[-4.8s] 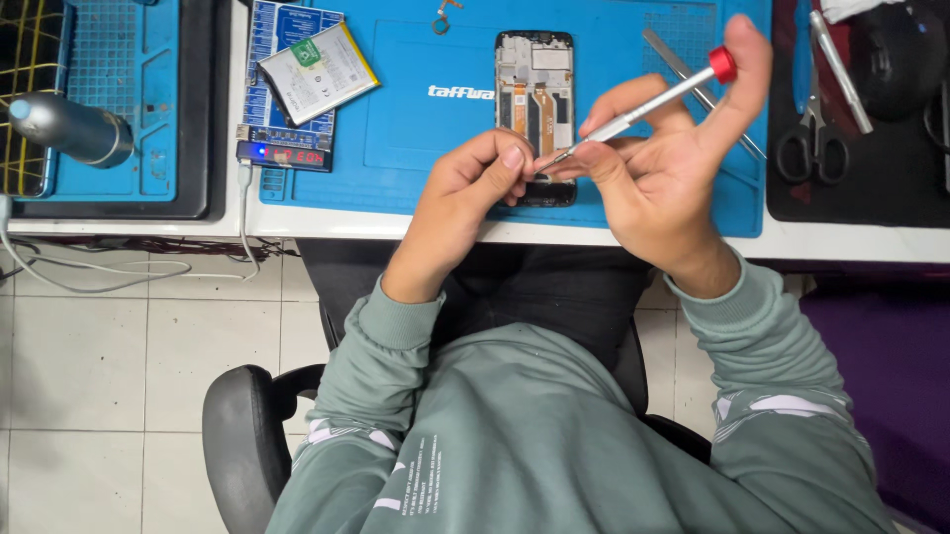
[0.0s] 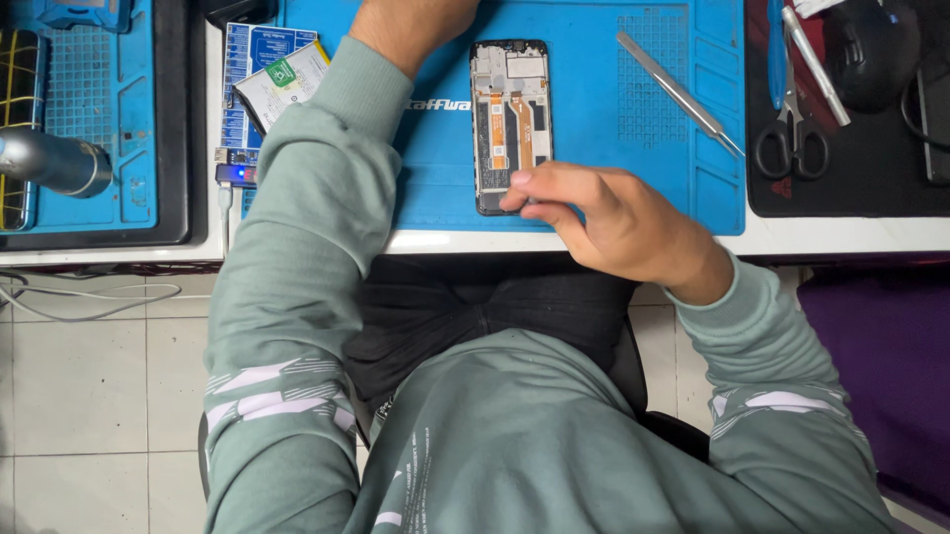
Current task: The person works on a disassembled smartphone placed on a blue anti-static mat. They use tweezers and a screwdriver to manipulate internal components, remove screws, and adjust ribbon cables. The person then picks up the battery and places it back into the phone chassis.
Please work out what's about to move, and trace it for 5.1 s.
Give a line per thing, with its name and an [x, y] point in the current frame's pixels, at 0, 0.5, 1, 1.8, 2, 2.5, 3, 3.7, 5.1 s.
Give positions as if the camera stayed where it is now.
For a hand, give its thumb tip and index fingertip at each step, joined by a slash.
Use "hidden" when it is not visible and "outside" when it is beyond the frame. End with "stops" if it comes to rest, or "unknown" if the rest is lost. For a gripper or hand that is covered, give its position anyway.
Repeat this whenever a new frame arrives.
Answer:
silver precision screwdriver with red cap: [527, 194] [538, 176] [596, 128] [585, 135] [587, 133] [589, 133] [594, 131] [582, 148] [575, 136]
right hand: [522, 213]/[523, 176] [533, 199]/[532, 138] [546, 152]/[665, 69] [543, 153]/[656, 74] [545, 149]/[663, 68] [544, 153]/[665, 68] [547, 152]/[674, 69] [537, 166]/[648, 96] [533, 159]/[628, 72]

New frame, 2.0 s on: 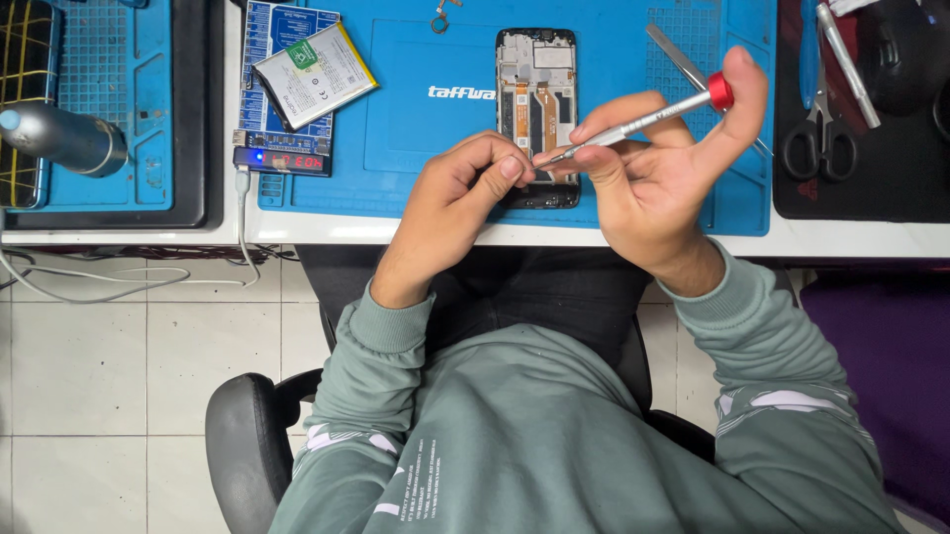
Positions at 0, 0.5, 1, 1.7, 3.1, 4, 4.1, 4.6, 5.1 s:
silver precision screwdriver with red cap: [632, 126] [633, 126] [639, 124] [626, 141] [619, 129] [576, 143] [574, 145] [566, 165] [541, 163]
left hand: [515, 160]/[525, 175] [525, 172]/[527, 176] [521, 165]/[528, 186] [520, 162]/[536, 174] [524, 160]/[537, 173] [480, 129]/[477, 138] [483, 131]/[477, 135] [476, 140]/[470, 157] [462, 142]/[468, 156]
right hand: [583, 141]/[725, 60] [581, 146]/[725, 60] [584, 145]/[734, 62] [574, 159]/[708, 88] [569, 152]/[685, 63] [552, 171]/[609, 80] [550, 174]/[602, 85] [546, 184]/[564, 135] [534, 195]/[548, 136]

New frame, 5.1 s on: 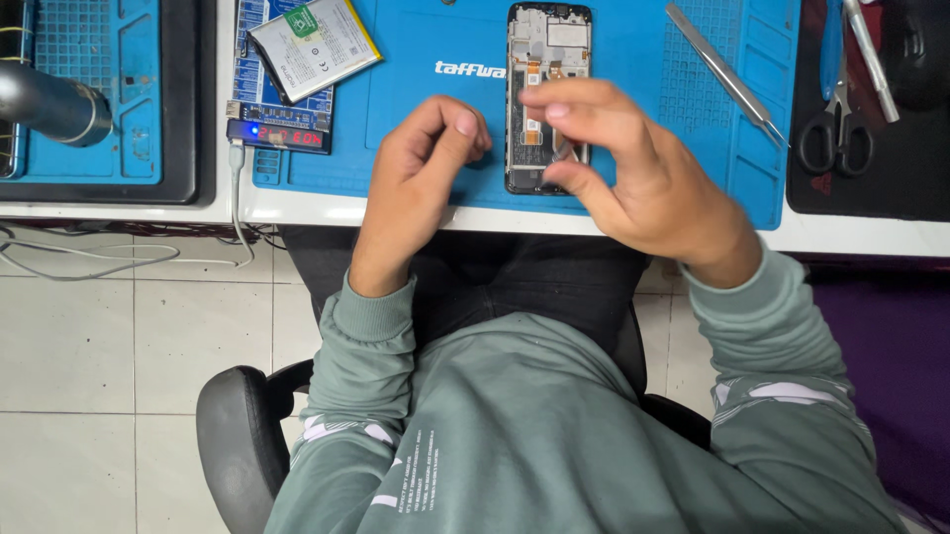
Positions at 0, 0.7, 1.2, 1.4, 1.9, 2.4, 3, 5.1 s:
silver precision screwdriver with red cap: [560, 147] [573, 149] [561, 158] [580, 138] [616, 116] [589, 124] [568, 124] [575, 144]
left hand: [473, 121]/[479, 137] [484, 131]/[489, 139] [504, 155]/[499, 147] [511, 168]/[503, 156] [514, 169]/[503, 138] [534, 170]/[525, 142] [523, 169]/[528, 140] outside
right hand: [549, 181]/[570, 118] [549, 174]/[576, 113] [560, 170]/[563, 120] [574, 153]/[619, 81] [597, 130]/[692, 41] [570, 141]/[620, 62] [553, 146]/[568, 76] [545, 162]/[580, 103]

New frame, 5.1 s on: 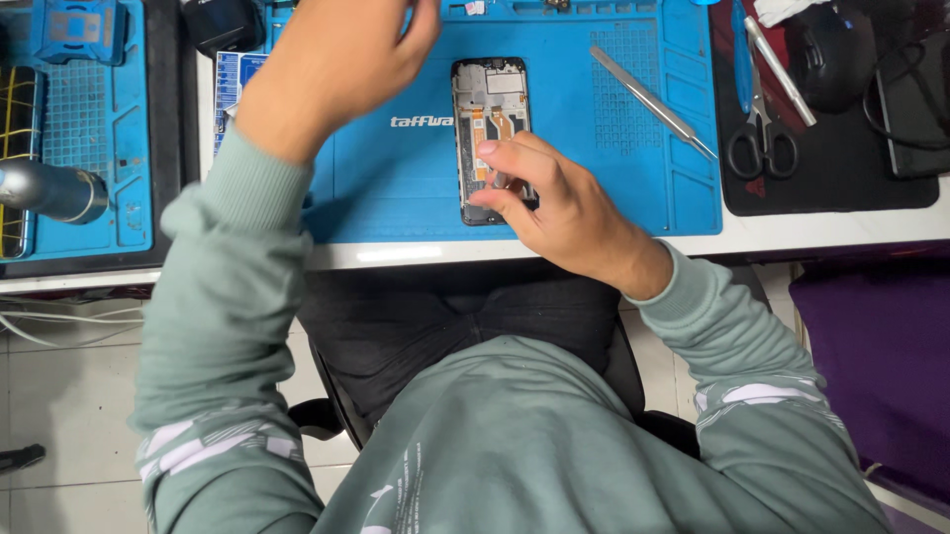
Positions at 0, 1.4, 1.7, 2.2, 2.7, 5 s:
silver precision screwdriver with red cap: [499, 178] [539, 153] [542, 149] [533, 152] [521, 153] [527, 167]
left hand: [421, 19]/[411, 21] [468, 201]/[468, 195] [469, 200]/[466, 194] [488, 208]/[484, 197] [492, 211]/[505, 200] unknown
right hand: [480, 196]/[491, 145] [519, 169]/[591, 92] [517, 166]/[592, 92] [514, 171]/[551, 93] [512, 172]/[521, 102] [513, 190]/[516, 144]

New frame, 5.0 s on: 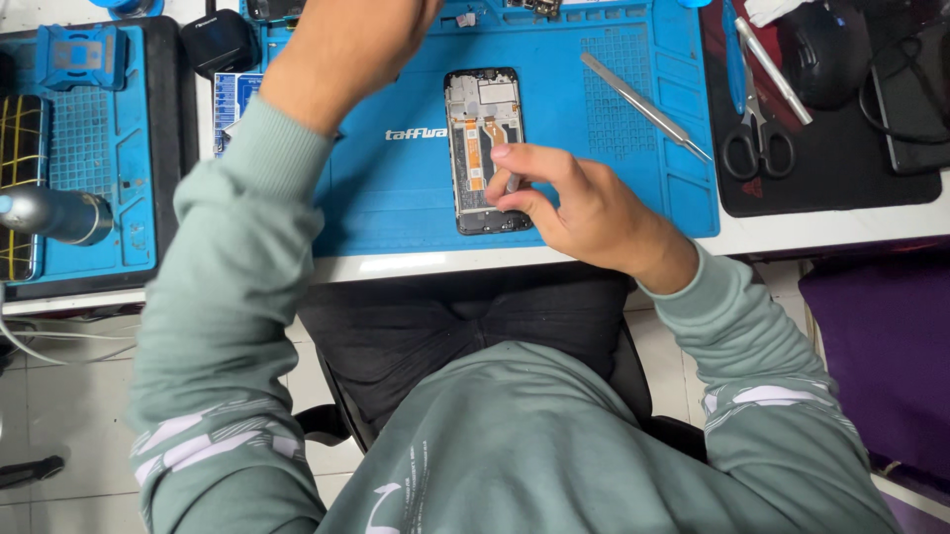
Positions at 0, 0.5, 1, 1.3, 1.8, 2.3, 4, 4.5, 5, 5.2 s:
silver precision screwdriver with red cap: [514, 179] [514, 168] [558, 154] [556, 156] [535, 163] [528, 168] [538, 189] [529, 205] [523, 188] [523, 178]
right hand: [502, 201]/[501, 158] [508, 194]/[519, 119] [536, 173]/[616, 85] [531, 178]/[606, 94] [524, 192]/[531, 111] [522, 202]/[519, 121] [523, 207]/[541, 172] [518, 222]/[514, 179] [518, 207]/[508, 158] [521, 204]/[516, 135]

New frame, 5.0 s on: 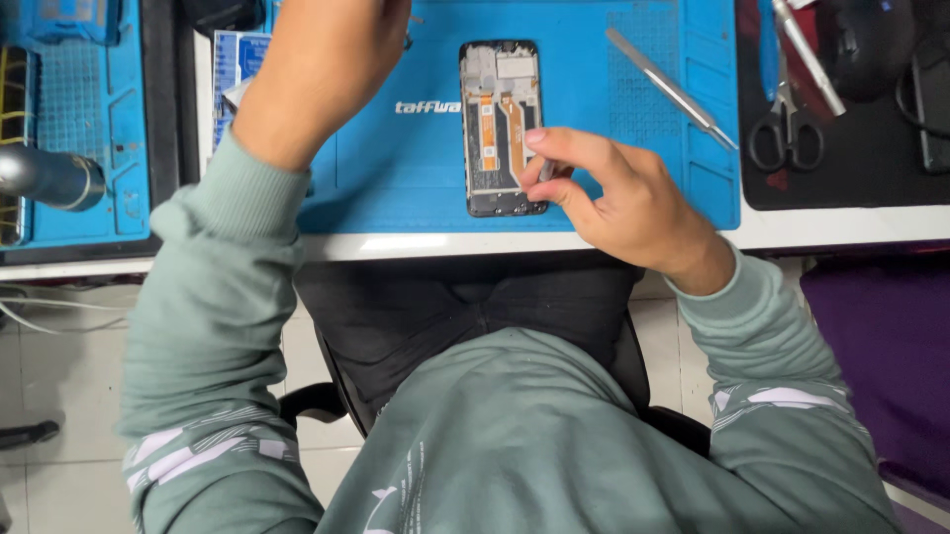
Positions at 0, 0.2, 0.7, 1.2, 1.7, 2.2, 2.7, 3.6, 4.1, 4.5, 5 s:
silver precision screwdriver with red cap: [546, 169] [546, 159] [565, 126] [542, 128] [538, 137] [515, 149] [497, 166] [450, 169] [460, 185] stops
left hand: outside/[393, 11] [414, 96]/[405, 81] [456, 165]/[453, 145] [457, 168]/[458, 151] [462, 169]/[459, 152] [432, 144]/[422, 135] [419, 143]/[407, 135] [413, 146]/[400, 128] [427, 156]/[414, 137] [438, 169]/[418, 141] [437, 167]/[428, 151]
right hand: [538, 189]/[534, 136] [541, 187]/[543, 111] [539, 152]/[591, 66] [516, 145]/[611, 68] [506, 156]/[592, 73] [495, 168]/[545, 85] [487, 187]/[507, 109] [457, 201]/[449, 147] [463, 205]/[444, 155] [455, 214]/[450, 158] [459, 213]/[452, 151]

